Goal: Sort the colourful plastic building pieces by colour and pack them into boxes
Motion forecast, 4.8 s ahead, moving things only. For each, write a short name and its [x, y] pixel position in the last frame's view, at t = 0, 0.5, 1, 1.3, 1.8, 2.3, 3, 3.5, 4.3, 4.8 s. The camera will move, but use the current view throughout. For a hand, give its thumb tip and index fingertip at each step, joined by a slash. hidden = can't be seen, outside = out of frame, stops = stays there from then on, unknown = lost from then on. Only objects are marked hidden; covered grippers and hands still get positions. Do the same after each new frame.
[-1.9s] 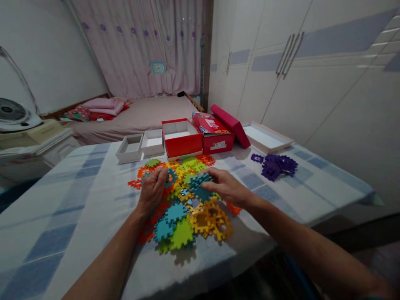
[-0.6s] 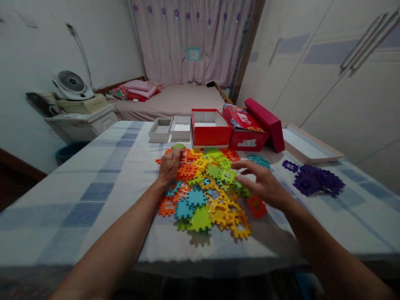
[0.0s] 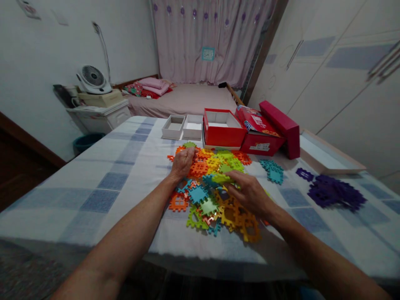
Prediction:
bunch of teal building pieces: [199, 193] [199, 193] [204, 192] [201, 193] [199, 194] [270, 162] [263, 162] stops
bunch of teal building pieces: hidden hidden hidden hidden hidden [217, 185] [217, 185] [217, 185] [217, 185] [213, 178]
left hand: [193, 148]/[199, 155] [194, 148]/[200, 155] [194, 149]/[200, 156] [194, 148]/[200, 156] [194, 148]/[200, 155] [195, 149]/[199, 154] [200, 152]/[201, 158] [215, 177]/[216, 164] [202, 156]/[205, 156] [196, 148]/[200, 151]
right hand: [227, 184]/[221, 180] [225, 185]/[220, 168] [222, 179]/[214, 176] [214, 181]/[206, 181] [200, 201]/[193, 186] [273, 161]/[269, 154] [223, 190]/[218, 174] [227, 174]/[225, 174] [222, 184]/[221, 178] [211, 188]/[210, 174]

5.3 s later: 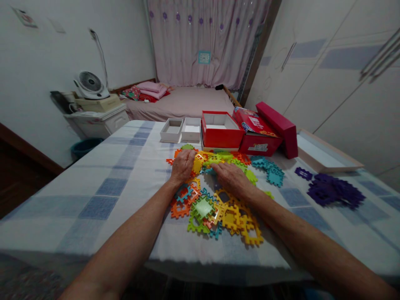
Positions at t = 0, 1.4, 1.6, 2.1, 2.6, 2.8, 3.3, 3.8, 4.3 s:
bunch of teal building pieces: [208, 170] [265, 157] [274, 157] [262, 163] [262, 163] [262, 163] hidden hidden hidden
teal building piece: [184, 195] [184, 195] [184, 195] [184, 195] [190, 183] [219, 172] [248, 165] [248, 165] [268, 161]
left hand: [193, 151]/[198, 156] [193, 151]/[198, 158] [193, 151]/[198, 158] [178, 143]/[192, 151] [183, 144]/[193, 153] [198, 153]/[202, 156] [226, 183]/[231, 180] [226, 188]/[231, 184] [219, 184]/[226, 182]
right hand: [219, 173]/[213, 169] [264, 160]/[263, 151] [273, 159]/[272, 151] [204, 188]/[197, 182] [195, 187]/[196, 188] [220, 177]/[223, 180] [250, 162]/[249, 172] [246, 165]/[245, 172] [272, 160]/[272, 153]

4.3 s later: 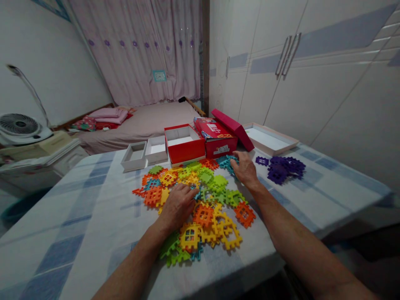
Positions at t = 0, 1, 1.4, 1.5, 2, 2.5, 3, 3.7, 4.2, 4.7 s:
teal building piece: [199, 194] [199, 202] [226, 163] [228, 164] hidden hidden hidden hidden hidden hidden
teal window building pieces: [152, 184] [152, 184] [156, 184] [155, 183] [156, 185] [155, 186] [156, 186] [169, 182] [234, 161] hidden
left hand: [193, 197]/[199, 192] [179, 187]/[176, 184] [158, 181]/[157, 178] [157, 182]/[155, 180] [157, 183]/[159, 176] [149, 180]/[151, 175] [149, 179]/[150, 175] [167, 175]/[169, 173] [150, 174]/[155, 172] [151, 175]/[155, 173]
right hand: [233, 158]/[232, 152] [200, 197]/[194, 193] [227, 158]/[224, 156] [230, 157]/[228, 155] [180, 186]/[175, 178] [176, 186]/[176, 189] [170, 190]/[169, 180] [174, 177]/[168, 179] [236, 156]/[232, 154] [215, 173]/[214, 164]

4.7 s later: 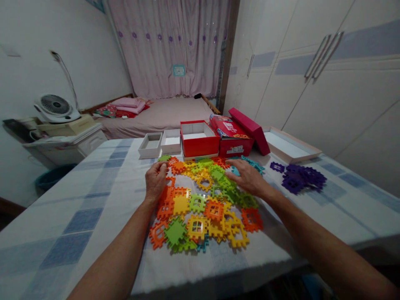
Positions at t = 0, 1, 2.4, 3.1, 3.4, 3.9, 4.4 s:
left hand: [166, 165]/[169, 163] [167, 165]/[171, 165] [171, 168]/[175, 168] stops
right hand: [227, 172]/[227, 163] [222, 168]/[222, 158] [227, 183]/[220, 171] [222, 189]/[218, 172] [224, 190]/[216, 174] [226, 189]/[213, 177] [226, 186]/[215, 179]

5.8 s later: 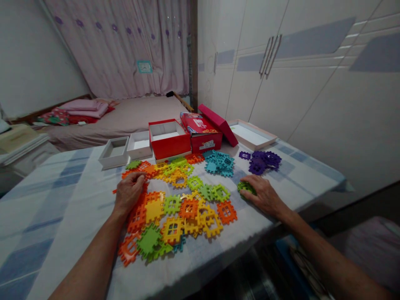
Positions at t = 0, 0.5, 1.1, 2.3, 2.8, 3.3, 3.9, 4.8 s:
bunch of green building pieces: [246, 187] [251, 190] [276, 186] [299, 174] stops
bunch of green building pieces: [214, 193] [214, 193] [214, 193] [210, 189] [206, 183] [203, 184] [193, 177] [194, 178]
right hand: [241, 190]/[240, 183] [243, 194]/[245, 184] [270, 178]/[275, 173] [213, 196]/[211, 183] [208, 186]/[209, 181] [208, 192]/[204, 182] [196, 183]/[195, 175] [196, 184]/[195, 176]

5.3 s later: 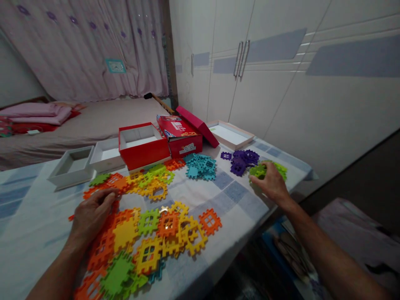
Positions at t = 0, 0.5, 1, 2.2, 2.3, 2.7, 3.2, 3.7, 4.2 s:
bunch of green building pieces: [258, 172] [260, 174] hidden [258, 181] stops
green building piece: hidden hidden [158, 170] [158, 170] [158, 170] [155, 172] [155, 173] [158, 162] [146, 177]
right hand: [250, 174]/[258, 164] [252, 176]/[260, 163] [238, 175]/[239, 162] [155, 170]/[157, 171] [155, 169]/[156, 169] [155, 175]/[155, 166] [159, 173]/[160, 171] [159, 163]/[159, 164] [150, 175]/[152, 173]

